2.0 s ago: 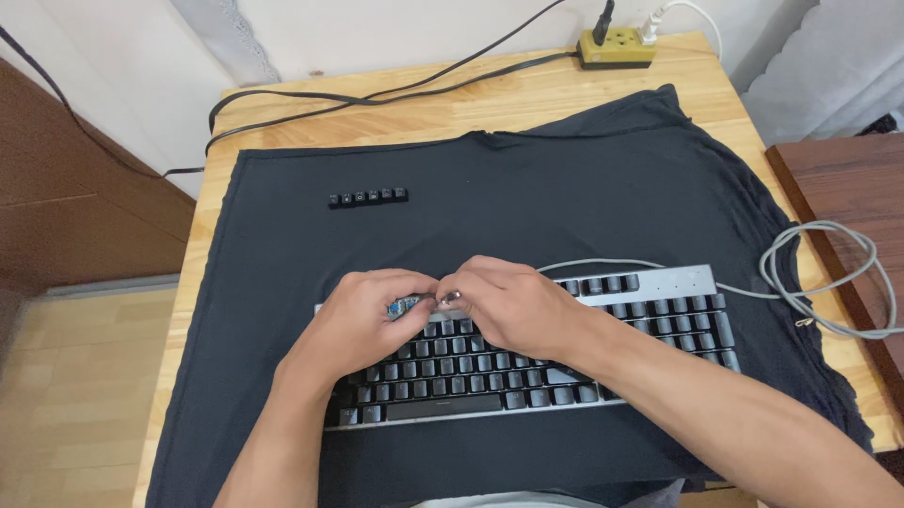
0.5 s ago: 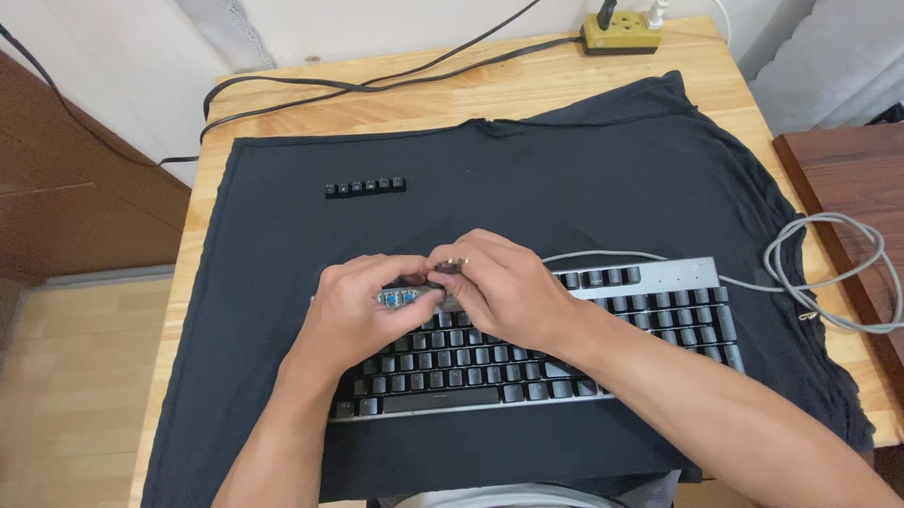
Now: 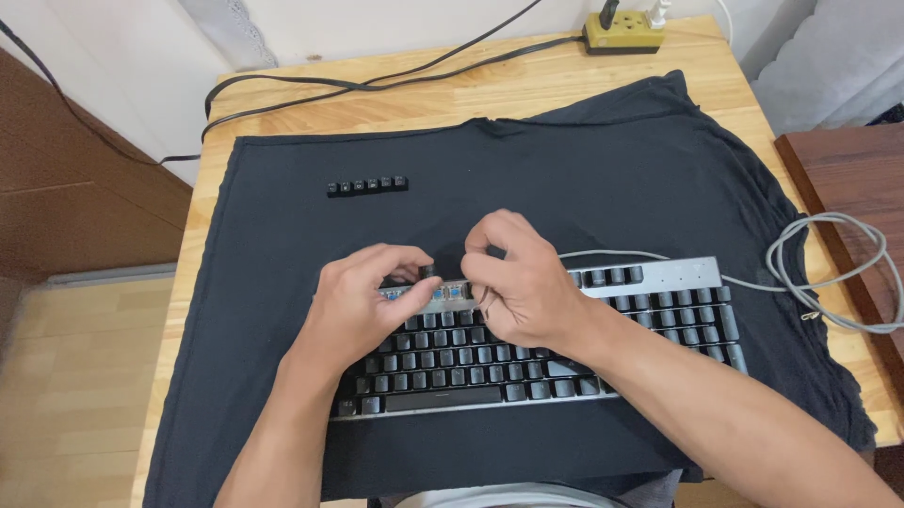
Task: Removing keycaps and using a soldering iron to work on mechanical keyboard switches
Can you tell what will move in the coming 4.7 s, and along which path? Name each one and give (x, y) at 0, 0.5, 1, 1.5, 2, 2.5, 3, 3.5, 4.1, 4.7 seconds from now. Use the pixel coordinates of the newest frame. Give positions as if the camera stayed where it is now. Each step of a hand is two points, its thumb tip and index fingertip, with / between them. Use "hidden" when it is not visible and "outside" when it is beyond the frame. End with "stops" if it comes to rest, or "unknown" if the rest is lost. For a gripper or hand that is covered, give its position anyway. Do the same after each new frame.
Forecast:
metal keycap puller: (477, 286) (453, 305) (448, 189) (404, 181) (417, 174) (489, 238) (448, 301) (470, 281) (473, 273) (470, 267)
black keycap: (427, 271) (432, 268) (424, 237) (417, 208) (410, 182) stops
black keycap: hidden hidden (466, 290) (466, 290) (466, 290) (466, 290) hidden hidden hidden (446, 279)
left hand: (431, 282)/(432, 261) (421, 278)/(425, 250) (435, 295)/(452, 291) (433, 295)/(447, 290) (454, 321)/(458, 280) (449, 302)/(461, 273) (458, 342)/(459, 289) (471, 328)/(459, 273) (453, 298)/(452, 277) (448, 292)/(449, 264)
right hand: (474, 265)/(480, 292) (442, 271)/(429, 259) (449, 197)/(445, 183) (410, 185)/(412, 175) (453, 204)/(429, 181) (466, 261)/(467, 252) (452, 300)/(446, 296) (462, 286)/(454, 287) (456, 280)/(449, 283) (455, 269)/(445, 262)

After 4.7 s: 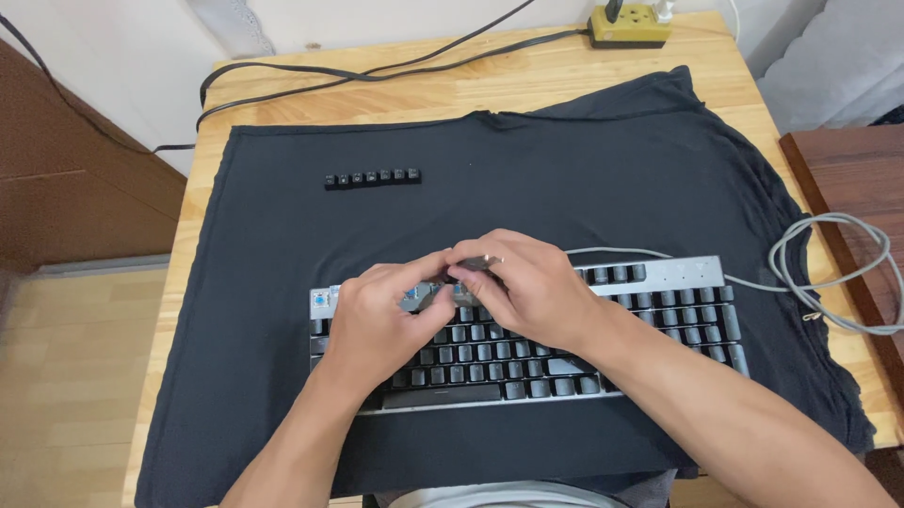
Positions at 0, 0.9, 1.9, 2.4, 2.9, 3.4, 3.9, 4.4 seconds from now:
metal keycap puller: (475, 264) (485, 315) (423, 165) (411, 172) (476, 217) (520, 218) (498, 264) (495, 273)
black keycap: (449, 275) (446, 277) (420, 203) (410, 175) (425, 175) stops
left hand: (450, 289)/(452, 261) (439, 279)/(449, 261) (467, 322)/(475, 280) (467, 323)/(473, 278) (464, 315)/(478, 275) (469, 313)/(482, 272) (473, 313)/(478, 274) (475, 307)/(474, 272)
right hand: (459, 266)/(448, 258) (454, 280)/(449, 271) (437, 175)/(442, 168) (427, 177)/(428, 167) (487, 230)/(476, 229) (499, 239)/(493, 237) (482, 282)/(490, 279) (483, 286)/(475, 279)

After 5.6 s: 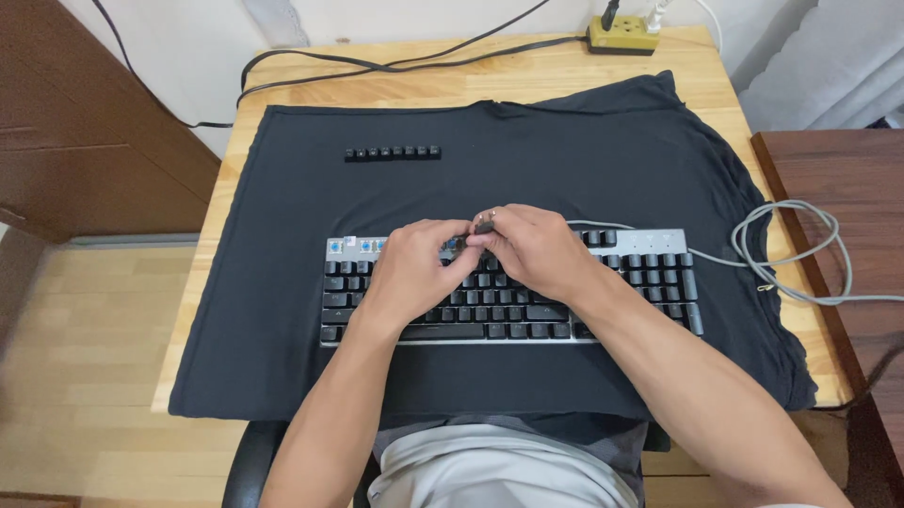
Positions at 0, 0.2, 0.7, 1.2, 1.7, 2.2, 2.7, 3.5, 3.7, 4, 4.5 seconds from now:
metal keycap puller: (483, 224) (482, 227) (496, 213) (495, 208) (496, 240) (475, 211) (450, 128) (471, 113) (504, 155) (550, 166) (507, 241)
black keycap: hidden hidden hidden (472, 234) (464, 228) (456, 181) (451, 150) stops
left hand: (477, 247)/(477, 230) (476, 250)/(481, 229) (470, 245)/(471, 216) (478, 245)/(470, 225) (465, 242)/(466, 218) (449, 232)/(443, 193) (475, 250)/(490, 241) (477, 252)/(489, 242) (488, 255)/(494, 234) (480, 235)/(494, 230) (489, 235)/(493, 239)
right hand: (471, 233)/(480, 240) (473, 232)/(473, 237) (474, 218)/(468, 216) (471, 216)/(469, 215) (487, 231)/(473, 235) (473, 209)/(467, 197) (451, 151)/(462, 152) (472, 144)/(465, 135) (501, 179)/(484, 169) (533, 179)/(528, 170) (496, 245)/(486, 242)

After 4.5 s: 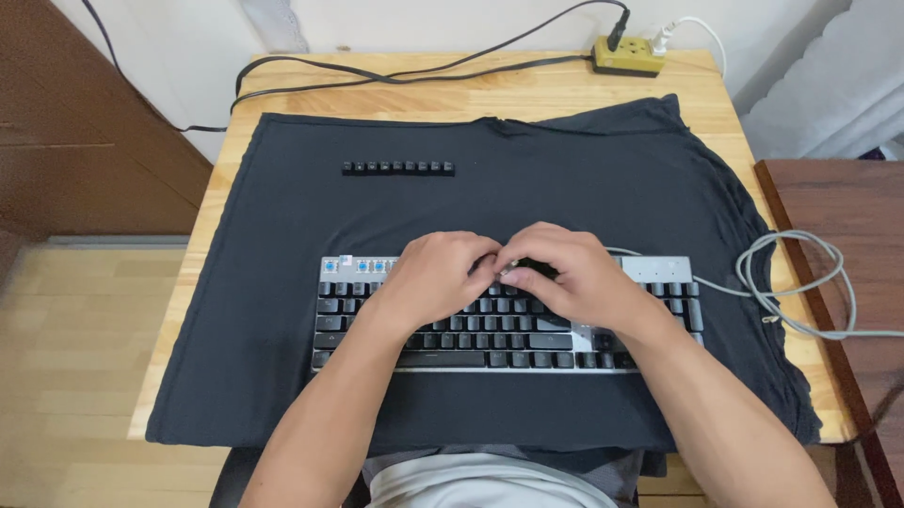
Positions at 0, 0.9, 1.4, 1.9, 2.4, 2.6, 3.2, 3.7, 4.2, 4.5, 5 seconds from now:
metal keycap puller: (514, 268) (519, 251) (535, 239) (541, 228) (549, 239) (560, 248) (505, 179) (474, 139) (457, 145) (478, 139) (565, 208)
black keycap: hidden hidden hidden hidden (511, 238) (503, 237) (508, 235) (478, 195) (456, 167) stops
left hand: (494, 260)/(497, 263) (492, 259)/(503, 257) (513, 278)/(515, 241) (518, 256)/(511, 240) (510, 249)/(517, 221) (507, 248)/(514, 224) (502, 257)/(508, 215) (507, 265)/(525, 255) (505, 267)/(519, 255) (509, 268)/(524, 253) (497, 263)/(518, 253)
right hand: (502, 272)/(492, 268) (506, 256)/(520, 265) (520, 240)/(517, 243) (522, 236)/(521, 243) (529, 233)/(529, 236) (568, 233)/(562, 264) (518, 244)/(512, 228) (473, 166)/(476, 155) (462, 175)/(463, 164) (488, 163)/(485, 166) (547, 225)/(539, 213)

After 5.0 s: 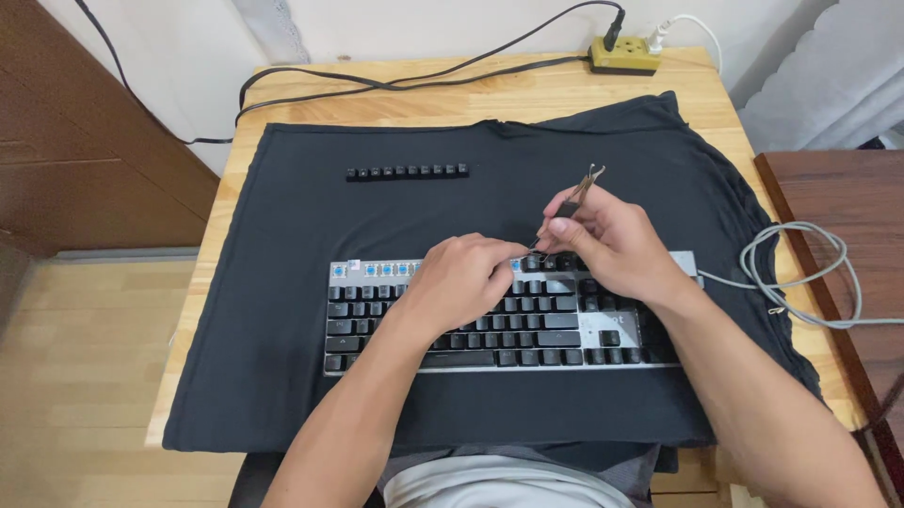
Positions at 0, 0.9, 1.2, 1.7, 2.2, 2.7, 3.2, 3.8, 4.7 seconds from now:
metal keycap puller: (571, 206) (540, 253) (538, 261) (559, 239) (548, 242) (566, 233) (561, 261) (502, 162) (488, 136)
black keycap: (531, 262) hidden hidden hidden hidden (524, 240) (521, 242) (497, 174) (477, 168)
left hand: (505, 262)/(525, 252) (516, 265)/(520, 266) (514, 264)/(519, 273) (535, 277)/(528, 245) (533, 267)/(523, 251) (522, 253)/(523, 231) (513, 252)/(524, 228) (526, 267)/(539, 259) (531, 275)/(540, 254)
right hand: (553, 223)/(545, 212) (530, 260)/(528, 264) (530, 261)/(521, 259) (536, 243)/(531, 243) (529, 248)/(526, 244) (538, 233)/(538, 231) (532, 256)/(526, 240) (506, 175)/(509, 167) (497, 167)/(496, 155)

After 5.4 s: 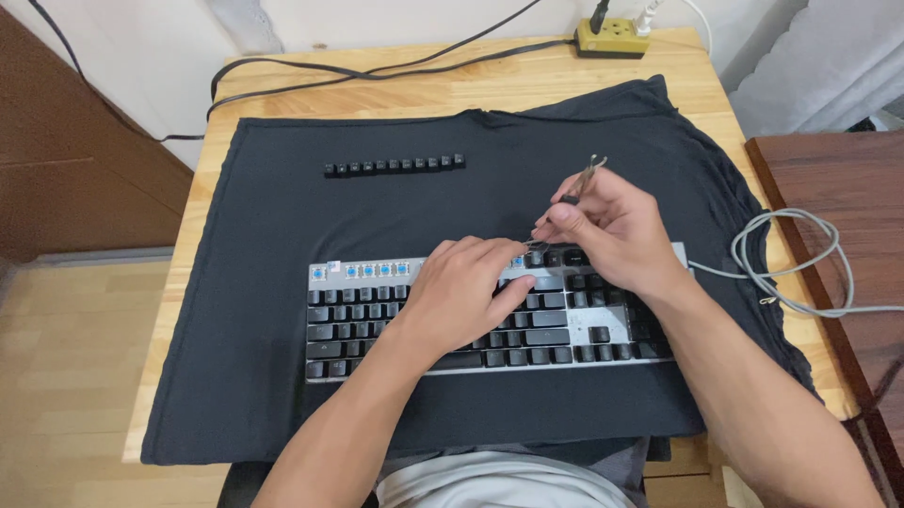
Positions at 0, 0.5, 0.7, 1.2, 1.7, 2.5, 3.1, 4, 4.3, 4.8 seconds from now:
metal keycap puller: (572, 198) (530, 268) (546, 251) (549, 239) (586, 225) (556, 239) (565, 234) (535, 244) (506, 142) (468, 139)
black keycap: (535, 258) (535, 258) (535, 258) (535, 258) (535, 258) (526, 256) (519, 254) (515, 228) (500, 155) (470, 160)
left hand: (529, 282)/(524, 250) (525, 286)/(518, 243) (519, 285)/(512, 244) (523, 286)/(516, 245) (521, 287)/(517, 246) (535, 270)/(525, 249) (517, 262)/(521, 241) (508, 257)/(508, 221) (510, 267)/(518, 258) (514, 267)/(521, 260)
right hand: (549, 208)/(549, 201) (530, 272)/(517, 261) (535, 260)/(532, 260) (528, 254)/(553, 263) (550, 235)/(547, 236) (529, 247)/(529, 241) (534, 238)/(535, 235) (528, 234)/(517, 222) (508, 158)/(512, 152) (473, 164)/(476, 156)

